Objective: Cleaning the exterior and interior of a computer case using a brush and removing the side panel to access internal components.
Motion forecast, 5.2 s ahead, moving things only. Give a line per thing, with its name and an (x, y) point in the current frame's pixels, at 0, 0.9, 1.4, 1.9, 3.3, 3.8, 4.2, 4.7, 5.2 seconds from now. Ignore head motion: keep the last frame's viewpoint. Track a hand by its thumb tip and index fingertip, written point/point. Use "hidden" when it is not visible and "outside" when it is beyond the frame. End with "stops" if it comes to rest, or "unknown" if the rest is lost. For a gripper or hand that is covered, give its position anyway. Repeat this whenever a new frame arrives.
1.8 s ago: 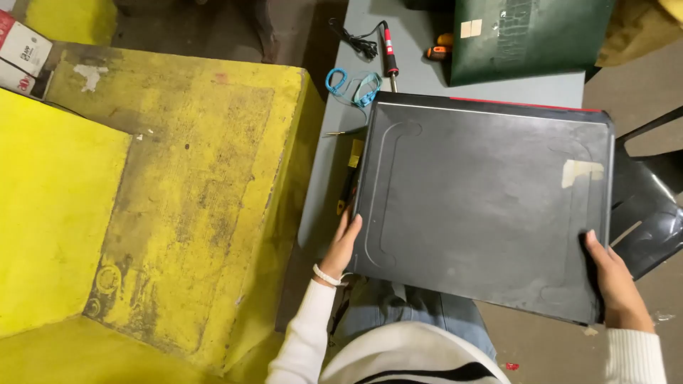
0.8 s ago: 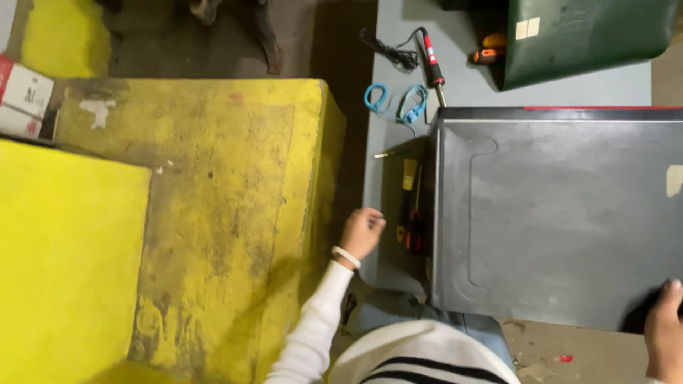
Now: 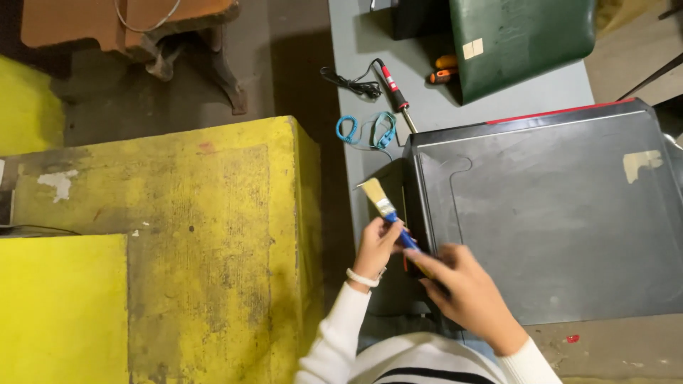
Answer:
paintbrush with blue and yellow handle: (397, 226) (513, 147) (573, 135) (535, 142) (589, 128) (500, 203) outside (479, 153) (469, 203)
left hand: (400, 223)/(398, 228) (445, 252)/(422, 236) (444, 253)/(423, 236) (443, 254)/(424, 237) (442, 254)/(422, 238) (441, 254)/(422, 239) (439, 254)/(423, 240) (411, 259)/(416, 246) (359, 281)/(365, 264)
right hand: (433, 278)/(416, 251) (523, 128)/(526, 135) (607, 110)/(604, 124) (560, 134)/(560, 133) (628, 118)/(616, 124) (522, 197)/(518, 209) outside (478, 159)/(484, 160) (469, 223)/(477, 224)

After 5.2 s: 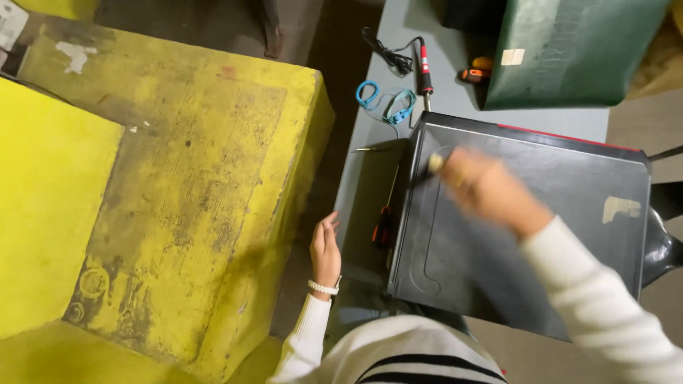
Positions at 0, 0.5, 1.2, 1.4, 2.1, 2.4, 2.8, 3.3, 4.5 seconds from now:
paintbrush with blue and yellow handle: (448, 171) (441, 269) (459, 289) (460, 244) (531, 139) (433, 188) (452, 180) (429, 250) (608, 346)
left hand: (325, 223)/(336, 212) (310, 237)/(318, 222) (351, 228)/(358, 217) (366, 227)/(375, 216) (340, 217)/(349, 207) (337, 212)/(346, 202) (326, 212)/(334, 202) (340, 209)/(348, 197) (400, 231)/(391, 211)
right hand: (442, 191)/(448, 193) (442, 281)/(438, 285) (458, 304)/(461, 312) (472, 245)/(472, 260) (529, 120)/(530, 127) (443, 168)/(443, 186) (447, 174)/(444, 181) (433, 231)/(431, 247) (645, 361)/(611, 367)

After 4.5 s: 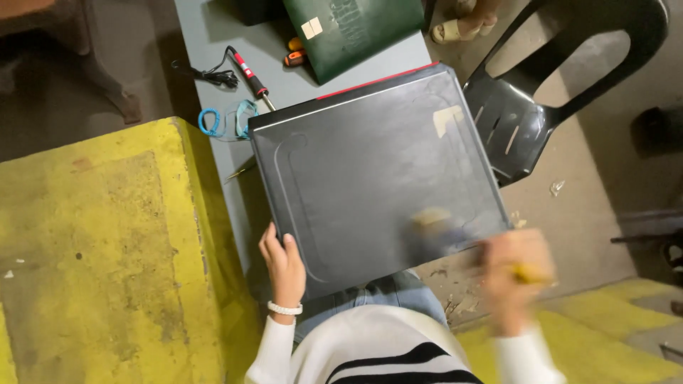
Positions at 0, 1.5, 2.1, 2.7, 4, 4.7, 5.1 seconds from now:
paintbrush with blue and yellow handle: (475, 245) (377, 203) (382, 139) (318, 157) (529, 168) (530, 283) (579, 268)
right hand: (501, 242)/(485, 260) (387, 197)/(396, 211) (387, 145)/(386, 160) (326, 139)/(334, 161) (524, 166)/(548, 188) (530, 286)/(537, 307) (574, 282)/(564, 287)

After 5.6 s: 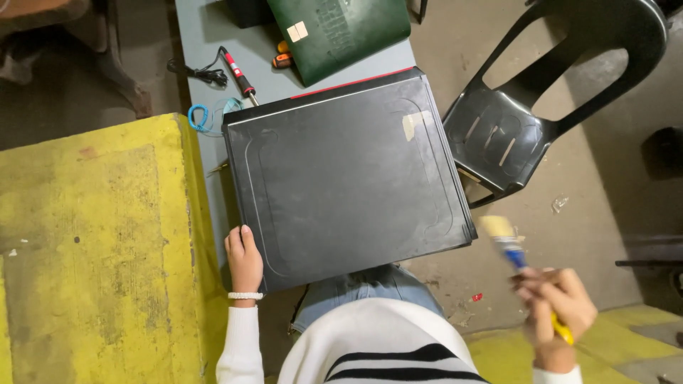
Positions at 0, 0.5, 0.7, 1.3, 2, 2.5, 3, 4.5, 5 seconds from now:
paintbrush with blue and yellow handle: (525, 273) (463, 230) (335, 273) (398, 203) (425, 165) (379, 133) (226, 168) (226, 162) (235, 280)
left hand: (244, 230)/(245, 227) (247, 231)/(245, 227) (249, 229)/(248, 225) (246, 230)/(248, 225) (234, 233)/(239, 223) (233, 233)/(239, 225) (235, 231)/(235, 225) (184, 284)/(202, 260) (183, 296)/(197, 275)
right hand: (525, 288)/(510, 287) (457, 248)/(449, 240) (341, 272)/(345, 284) (396, 210)/(389, 208) (426, 169)/(425, 169) (401, 128)/(389, 139) (241, 154)/(239, 175) (215, 163)/(246, 179) (213, 255)/(243, 263)

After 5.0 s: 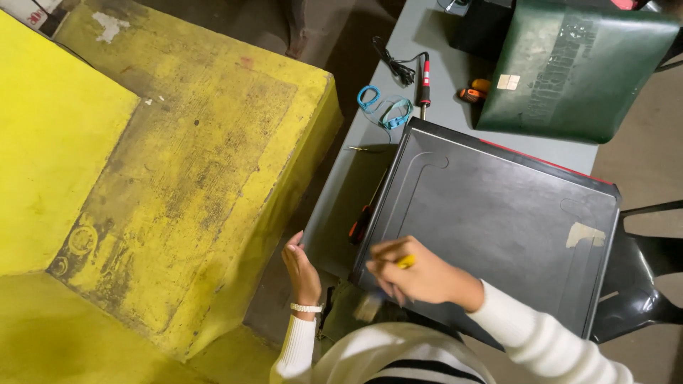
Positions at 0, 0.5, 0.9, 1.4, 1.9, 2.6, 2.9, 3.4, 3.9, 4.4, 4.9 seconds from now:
paintbrush with blue and yellow handle: (384, 286) (413, 289) (564, 240) (504, 219) (442, 169) (437, 285) (560, 316) (479, 347) outside (391, 290) (546, 360)
left hand: (288, 247)/(302, 234) (309, 234)/(320, 224) (368, 238)/(362, 226) (355, 235)/(363, 229) (358, 235)/(364, 230) (353, 239)/(360, 228) (352, 238)/(360, 229) (350, 241)/(362, 229) (369, 242)/(359, 232) (366, 247)/(362, 233) (364, 244)/(363, 234)
right hand: (379, 253)/(396, 276) (422, 257)/(430, 289) (571, 213)/(569, 232) (537, 227)/(520, 239) (476, 153)/(458, 177) (463, 273)/(460, 293) (605, 303)/(588, 308) (494, 334)/(488, 352) outside (412, 273)/(395, 295) (565, 359)/(552, 356)

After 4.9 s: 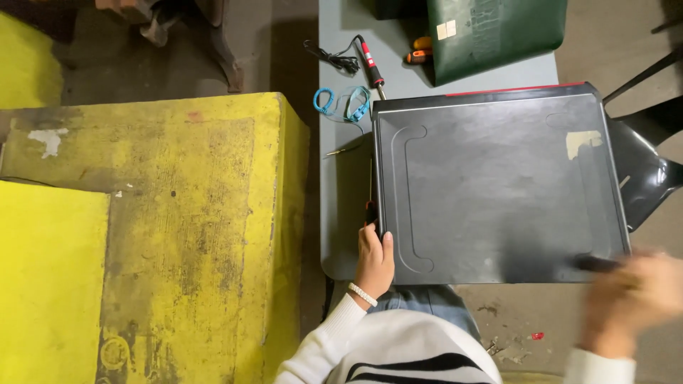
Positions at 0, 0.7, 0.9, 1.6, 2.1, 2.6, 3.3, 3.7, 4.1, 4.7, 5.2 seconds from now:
paintbrush with blue and yellow handle: (606, 268) (548, 165) (437, 209) (415, 217) (429, 327) (429, 360) (445, 317) (537, 318) (486, 308) (490, 305) (418, 301)
left hand: (387, 236)/(382, 227) (385, 233)/(379, 225) (384, 233)/(379, 225) (304, 215)/(313, 205) (342, 220)/(346, 206) (409, 232)/(402, 208) (401, 227)/(401, 206) (403, 230)/(403, 208) stops
right hand: (624, 259)/(610, 261) (543, 161)/(536, 176) (458, 173)/(452, 211) (406, 230)/(415, 251) (454, 325)/(429, 331) (452, 382)/(442, 364) (441, 354)/(441, 319) (515, 333)/(522, 322) (488, 343)/(485, 320) (483, 334)/(485, 312) (422, 335)/(422, 305)

